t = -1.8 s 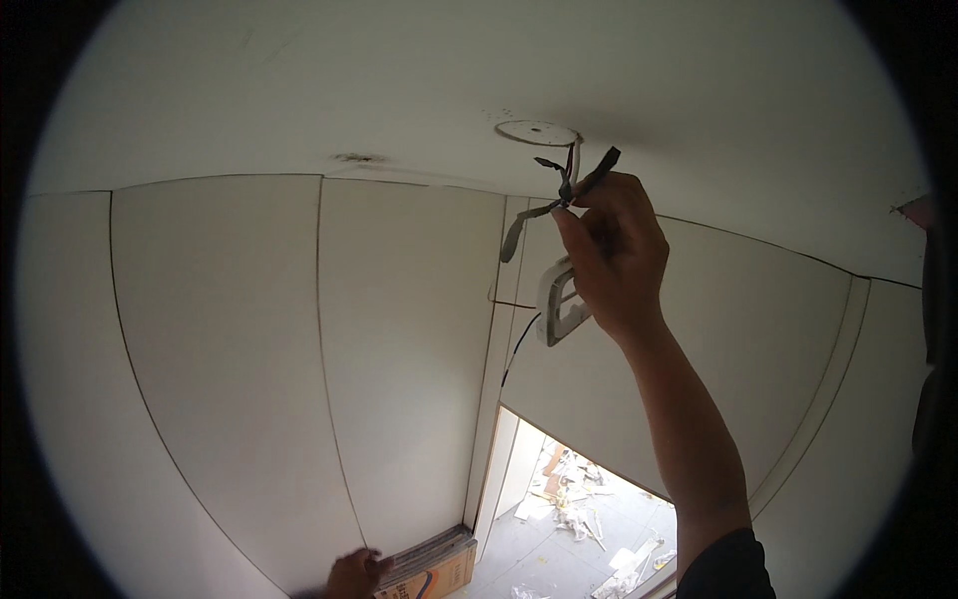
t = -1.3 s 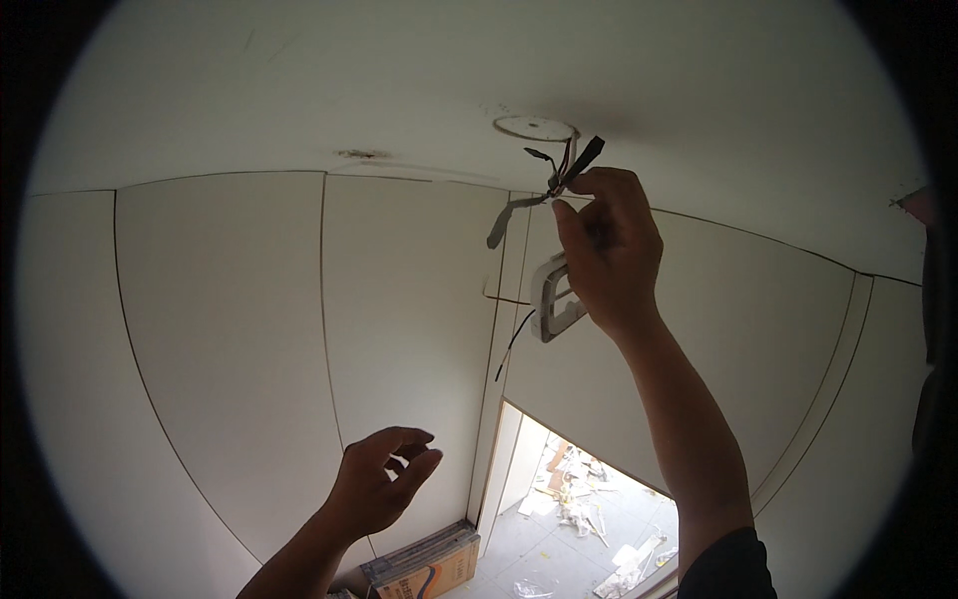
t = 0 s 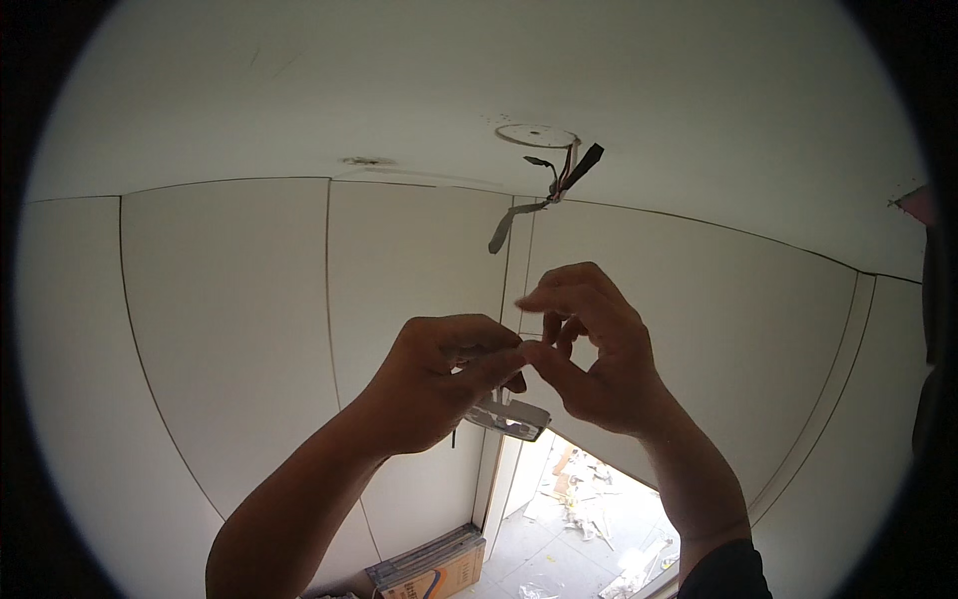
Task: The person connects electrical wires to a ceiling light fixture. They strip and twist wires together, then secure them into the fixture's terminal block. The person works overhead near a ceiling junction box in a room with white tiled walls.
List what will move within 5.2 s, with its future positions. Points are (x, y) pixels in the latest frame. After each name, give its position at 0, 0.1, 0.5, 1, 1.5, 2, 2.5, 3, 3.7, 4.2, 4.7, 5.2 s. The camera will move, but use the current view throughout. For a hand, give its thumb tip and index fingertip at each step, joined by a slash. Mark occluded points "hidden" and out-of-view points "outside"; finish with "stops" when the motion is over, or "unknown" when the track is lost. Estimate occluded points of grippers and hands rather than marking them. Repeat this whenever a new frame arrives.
white LED light module with lead wires: (506, 415) (507, 414) (499, 404) (500, 349) (524, 253) (530, 271) (535, 273) (545, 273) (545, 273) (547, 270) (546, 272) (540, 260)
left hand: (521, 355)/(525, 357) (524, 358)/(527, 359) (513, 354)/(517, 352) (500, 307)/(497, 305) (507, 202)/(499, 208) (516, 215)/(508, 219) (514, 217)/(509, 227) (523, 220)/(513, 226) (515, 220)/(520, 233) (525, 219)/(516, 228) (521, 222)/(513, 231) (515, 207)/(505, 217)
right hand: (523, 347)/(523, 307) (528, 351)/(527, 318) (537, 329)/(539, 330) (556, 298)/(559, 296) (586, 194)/(577, 161) (586, 195)/(585, 182) (586, 199)/(588, 186) (583, 203)/(579, 167) (582, 204)/(576, 153) (607, 195)/(612, 154) (570, 214)/(571, 202) (579, 211)/(579, 190)

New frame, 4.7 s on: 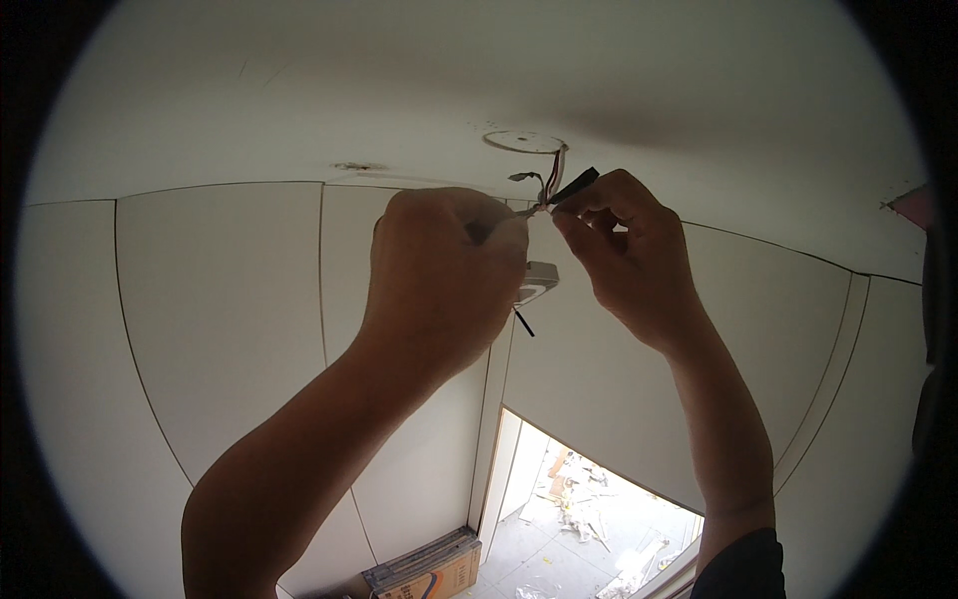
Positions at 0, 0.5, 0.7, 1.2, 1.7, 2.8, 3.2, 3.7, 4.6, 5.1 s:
white LED light module with lead wires: (536, 282) (529, 269) (534, 277) (542, 283) (546, 281) (533, 270) (464, 292) (438, 315) (481, 280) (505, 278)
bundle of taped electrical wires: (546, 199) (545, 196) (545, 196) (549, 200) (549, 200) (550, 199) (544, 198) (547, 195) (579, 205) (582, 204)
small piece of black electrical tape: (519, 177) (519, 177) (519, 177) (519, 177) (519, 177) (519, 177) (519, 177) (532, 189) (599, 204) (609, 195)
left hand: (510, 231)/(502, 239) (504, 217)/(494, 226) (508, 226)/(498, 234) (512, 230)/(506, 239) (508, 239)/(507, 264) (503, 225)/(497, 237) (446, 239)/(444, 248) (419, 263)/(422, 275) (485, 229)/(474, 246) (509, 236)/(499, 251)
right hand: (560, 223)/(561, 210) (570, 219)/(569, 198) (562, 220)/(561, 204) (552, 215)/(557, 216) (596, 209)/(605, 200) (574, 208)/(567, 189) (572, 212)/(594, 158) (535, 216)/(528, 206) (589, 220)/(576, 211) (595, 216)/(582, 201)

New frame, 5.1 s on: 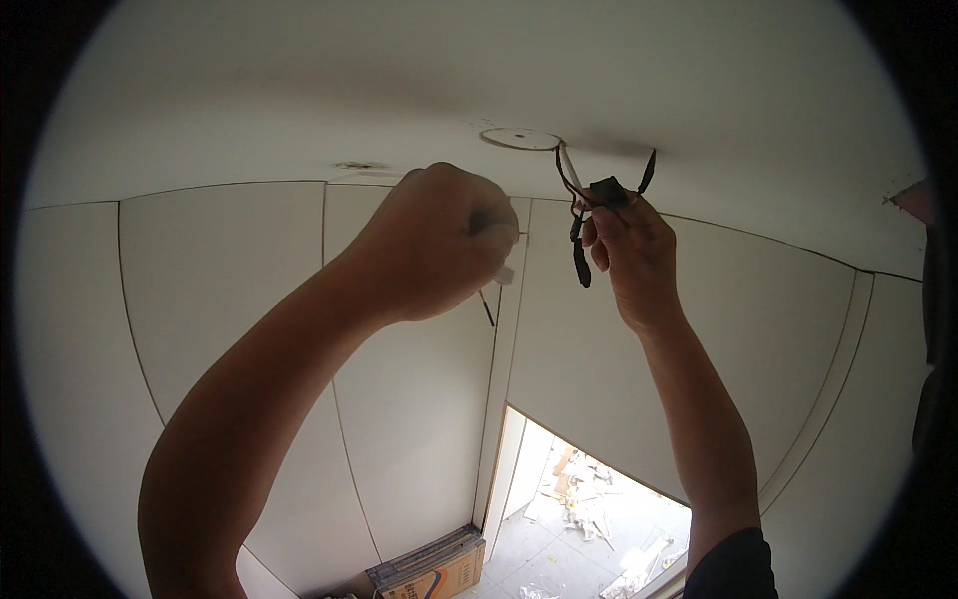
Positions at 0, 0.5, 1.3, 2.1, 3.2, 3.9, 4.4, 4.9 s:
white LED light module with lead wires: (503, 276) (487, 292) (463, 310) hidden hidden hidden hidden hidden
bundle of taped electrical wires: (581, 201) (583, 202) (576, 204) (551, 199) (553, 197) (542, 191) (540, 183) (541, 178)
small piece of black electrical tape: (606, 192) (611, 195) (612, 203) hidden (569, 198) hidden hidden hidden
left hand: (506, 233)/(498, 249) (479, 236)/(465, 266) (450, 262)/(456, 280) (502, 195)/(471, 208) (491, 225)/(472, 218) (500, 214)/(492, 223) (491, 185)/(489, 196) (513, 174)/(494, 176)
right hand: (594, 213)/(581, 197) (596, 209)/(585, 201) (591, 215)/(582, 199) (552, 218)/(552, 209) (559, 211)/(558, 210) (528, 236)/(536, 227) (537, 213)/(534, 204) (541, 180)/(531, 207)

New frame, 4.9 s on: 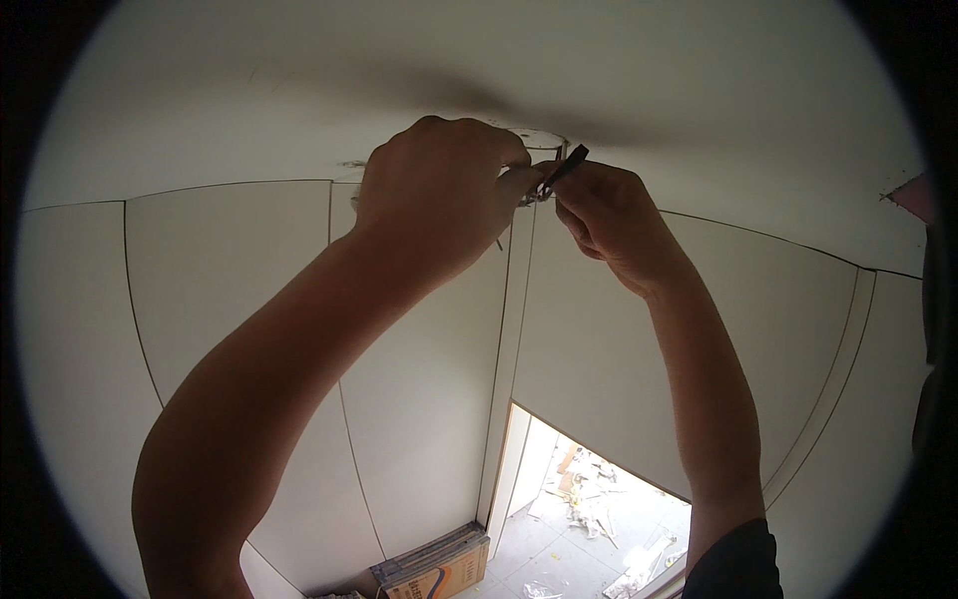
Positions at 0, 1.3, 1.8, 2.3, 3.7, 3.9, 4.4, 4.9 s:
white LED light module with lead wires: hidden (477, 298) (361, 209) hidden (454, 296) (455, 296) (468, 267) (474, 247)
small piece of black electrical tape: hidden (540, 205) (545, 189) (550, 173) (520, 212) (520, 215) (517, 201) (532, 181)
left hand: (524, 175)/(505, 177) (521, 219)/(510, 219) (500, 183)/(492, 189) (521, 167)/(511, 157) (498, 217)/(494, 212) (497, 217)/(495, 212) (497, 191)/(488, 193) (521, 171)/(516, 170)
right hand: (550, 181)/(540, 207) (534, 242)/(534, 230) (543, 207)/(542, 201) (554, 190)/(544, 198) (532, 226)/(511, 213) (532, 226)/(518, 212) (540, 200)/(530, 198) (542, 199)/(532, 206)

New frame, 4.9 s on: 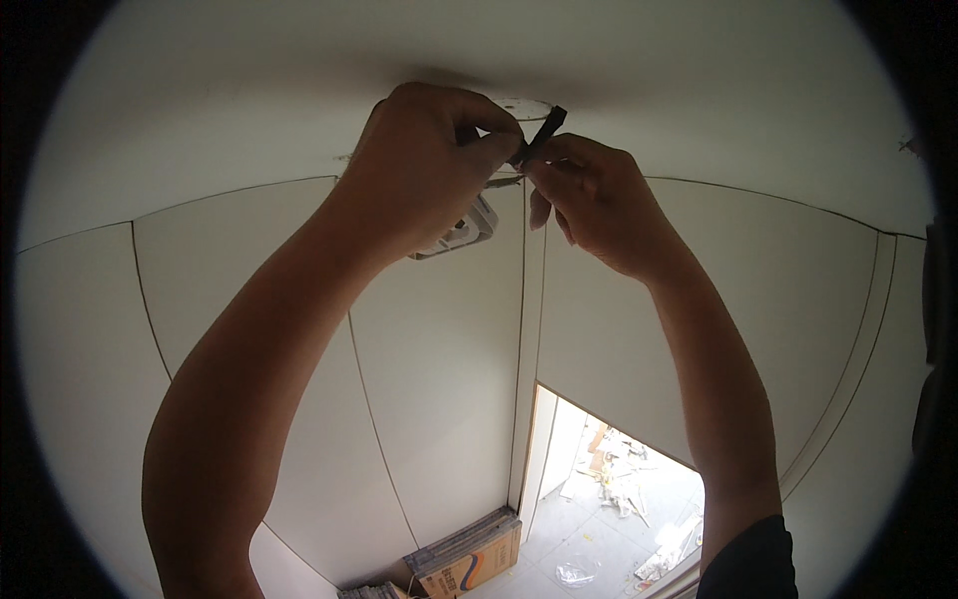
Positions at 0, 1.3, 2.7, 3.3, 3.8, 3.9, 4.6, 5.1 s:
white LED light module with lead wires: (461, 229) (486, 278) (467, 241) (457, 256) (453, 272) (464, 278) (488, 272) (485, 233)
bundle of taped electrical wires: (533, 151) (547, 170) (532, 155) (545, 154) (539, 169) (539, 169) (522, 163) (527, 151)
small piece of black electrical tape: (518, 153) (552, 187) hidden (535, 153) (543, 187) (543, 183) (533, 169) (525, 160)
left hand: (503, 143)/(500, 143) (525, 202)/(513, 194) (494, 160)/(488, 158) (481, 163)/(470, 161) (475, 174)/(465, 174) (489, 188)/(475, 186) (500, 193)/(493, 188) (499, 157)/(496, 155)
right hand: (530, 172)/(523, 180) (545, 200)/(536, 184) (531, 171)/(519, 176) (548, 164)/(538, 169) (550, 189)/(541, 187) (545, 195)/(536, 190) (528, 188)/(530, 176) (533, 172)/(528, 167)

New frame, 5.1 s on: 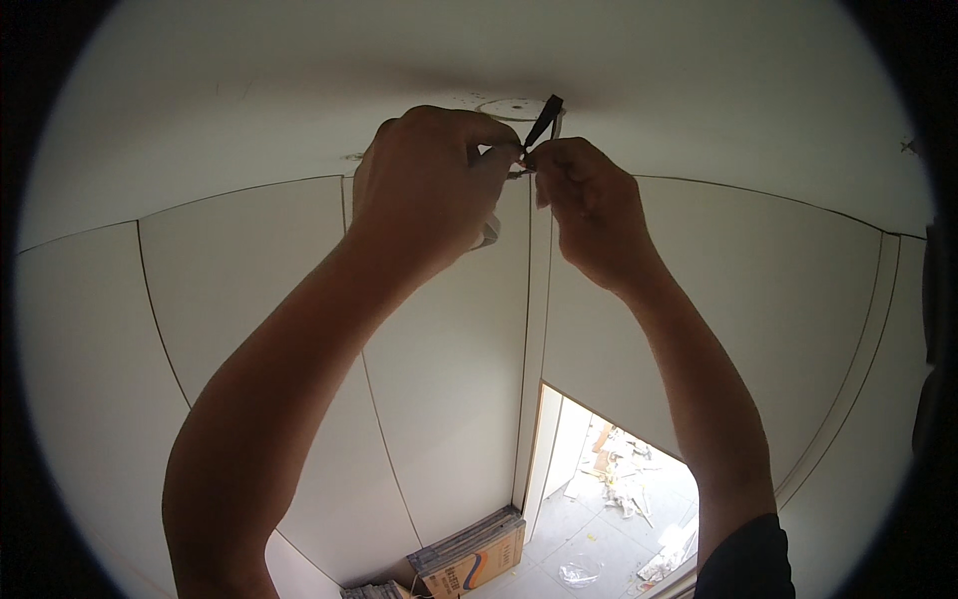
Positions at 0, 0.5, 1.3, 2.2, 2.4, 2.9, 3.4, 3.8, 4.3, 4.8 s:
white LED light module with lead wires: (488, 234) (472, 243) (498, 285) (485, 238) (479, 230) (466, 230) (454, 262) (438, 296) (442, 451) hidden
bundle of taped electrical wires: (530, 151) (543, 162) (534, 166) (527, 152) (534, 146) (540, 149) (548, 162) (537, 162) stops
small piece of black electrical tape: (528, 160) (527, 172) (526, 192) hidden hidden (533, 146) (549, 193) (560, 230) (522, 409) hidden
left hand: (502, 158)/(499, 155) (493, 164)/(481, 162) (518, 209)/(507, 192) (490, 141)/(494, 140) (498, 135)/(502, 136) (517, 138)/(528, 140) (499, 159)/(490, 151) (463, 195)/(457, 183) (440, 393)/(450, 361) (471, 435)/(488, 372)
right hand: (536, 172)/(532, 167) (545, 176)/(541, 169) (529, 206)/(523, 192) (534, 173)/(532, 165) (554, 164)/(537, 167) (542, 157)/(533, 164) (560, 168)/(548, 180) (561, 228)/(562, 230) (514, 401)/(521, 402) (500, 408)/(500, 386)

